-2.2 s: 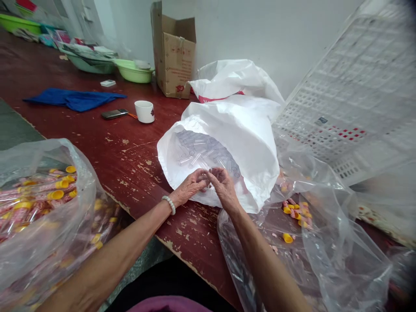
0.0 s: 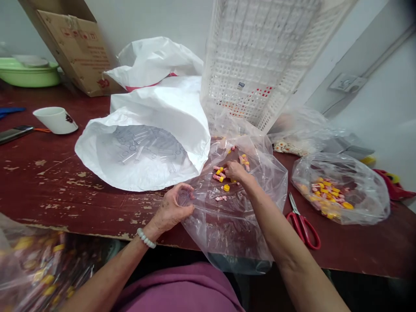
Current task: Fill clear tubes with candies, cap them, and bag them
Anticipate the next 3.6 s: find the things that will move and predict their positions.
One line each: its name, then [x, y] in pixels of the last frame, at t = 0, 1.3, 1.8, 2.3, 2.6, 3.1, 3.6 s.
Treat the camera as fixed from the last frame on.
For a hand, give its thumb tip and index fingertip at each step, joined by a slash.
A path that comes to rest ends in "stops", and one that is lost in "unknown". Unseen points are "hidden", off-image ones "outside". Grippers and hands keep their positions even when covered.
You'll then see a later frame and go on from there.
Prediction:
yellow cap with pink candy: hidden [230, 178] [202, 185] [185, 194] [177, 191] [178, 191] [181, 194]
left hand: [193, 206]/[193, 192] [189, 206]/[188, 194] [197, 212]/[199, 199] [193, 207]/[193, 198] [188, 206]/[189, 194] [191, 207]/[190, 194] [192, 209]/[191, 196]
right hand: [223, 171]/[223, 170] [233, 178]/[226, 176] [203, 187]/[205, 181] [190, 206]/[190, 192] [224, 174]/[220, 173] [219, 170]/[217, 167] [188, 213]/[186, 201]

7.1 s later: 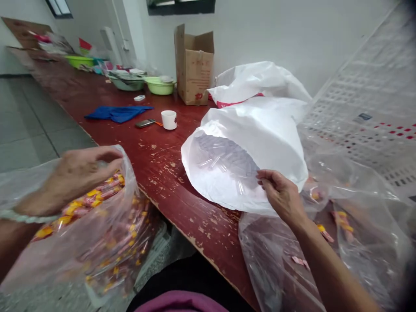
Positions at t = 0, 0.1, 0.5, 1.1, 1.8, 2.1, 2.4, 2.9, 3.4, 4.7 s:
bunch of clear tubes: hidden hidden hidden [217, 178] [207, 180] [214, 180] [212, 181] [207, 179] [223, 191] [265, 225]
left hand: [119, 161]/[121, 161] [181, 164]/[192, 162] [214, 162]/[214, 167] [215, 182]/[220, 177] [214, 183]/[215, 175] [219, 191]/[221, 177] [220, 185]/[218, 176] [216, 183]/[212, 172] [234, 206]/[231, 186] [272, 249]/[276, 231]
right hand: [262, 178]/[256, 173] [247, 168]/[241, 164] [226, 170]/[223, 165] [222, 181]/[221, 173] [239, 189]/[238, 181] [232, 180]/[235, 177] [216, 186]/[215, 189] [226, 178]/[226, 170] [224, 201]/[229, 196] [326, 244]/[314, 228]

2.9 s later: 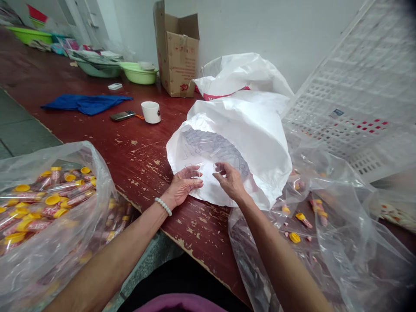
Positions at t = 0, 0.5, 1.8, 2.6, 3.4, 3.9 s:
bunch of clear tubes: [193, 177] [210, 189] [252, 220] [253, 221] [260, 232] [266, 238]
left hand: [203, 181]/[198, 169] [222, 203]/[218, 183] [259, 243]/[262, 225] [262, 245]/[260, 226] [264, 254]/[270, 238] [275, 264]/[277, 244]
right hand: [214, 174]/[214, 166] [212, 199]/[217, 193] [307, 233]/[296, 218] [283, 207]/[282, 201] [303, 237]/[298, 224] [299, 237]/[302, 224]

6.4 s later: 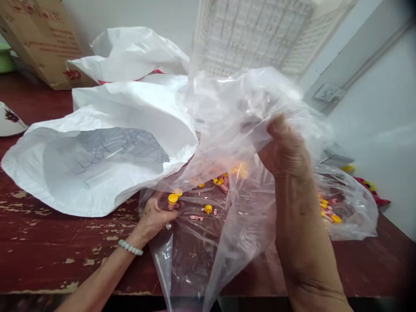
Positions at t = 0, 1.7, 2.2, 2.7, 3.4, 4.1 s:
bunch of clear tubes: [168, 202] hidden hidden [180, 182] [186, 217] [173, 220]
large clear plastic bag of candies and yellow caps: [228, 169] hidden [218, 215] stops
yellow cap with pink candy: [173, 199] hidden hidden [184, 178] hidden hidden

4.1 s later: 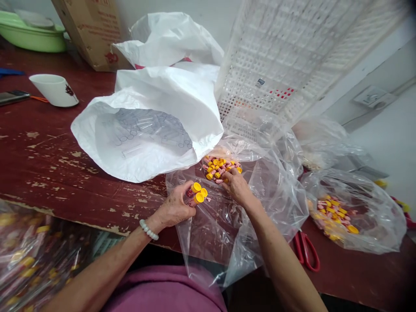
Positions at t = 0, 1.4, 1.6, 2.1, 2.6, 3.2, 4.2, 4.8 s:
bunch of clear tubes: [195, 194] [195, 198] [185, 197] hidden hidden hidden hidden hidden
bunch of clear tubes: hidden hidden hidden hidden hidden hidden [110, 155] [119, 156]
left hand: [193, 209]/[196, 197] [188, 213]/[195, 203] [182, 213]/[188, 202] outside outside [128, 153]/[134, 145] [119, 149]/[129, 144] [127, 159]/[133, 152]
right hand: [221, 182]/[221, 180] [214, 198]/[197, 192] [200, 200]/[181, 196] [155, 209]/[142, 203] [160, 152]/[152, 151] [166, 148]/[164, 143] [160, 134]/[153, 130] [137, 161]/[133, 152]

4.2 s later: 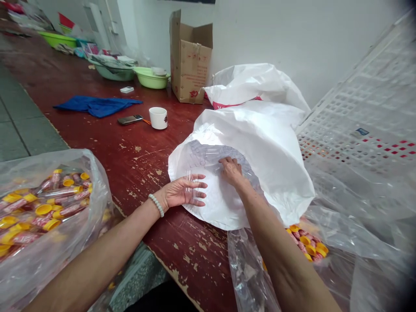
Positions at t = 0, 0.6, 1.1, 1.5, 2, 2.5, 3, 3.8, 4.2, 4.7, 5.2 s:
bunch of clear tubes: [190, 188] [196, 190] [189, 185] [189, 188] [221, 218] [243, 246] [258, 261] [250, 255] [258, 261] [268, 269] [276, 287]
left hand: [202, 186]/[205, 178] [205, 198]/[208, 189] [195, 191]/[197, 177] [199, 198]/[199, 180] [237, 234]/[228, 208] [266, 275]/[253, 245] [274, 295]/[267, 264] [268, 289]/[259, 257] [278, 302]/[267, 271] [273, 299]/[276, 282] outside/[282, 296]
right hand: [226, 169]/[220, 162] [210, 199]/[208, 188] [207, 180]/[206, 180] [208, 190]/[210, 181] [232, 226]/[234, 208] [317, 254]/[308, 247] [317, 257]/[313, 245] [289, 244]/[284, 236] [290, 249]/[294, 247] outside/[297, 289] [319, 249]/[305, 230]

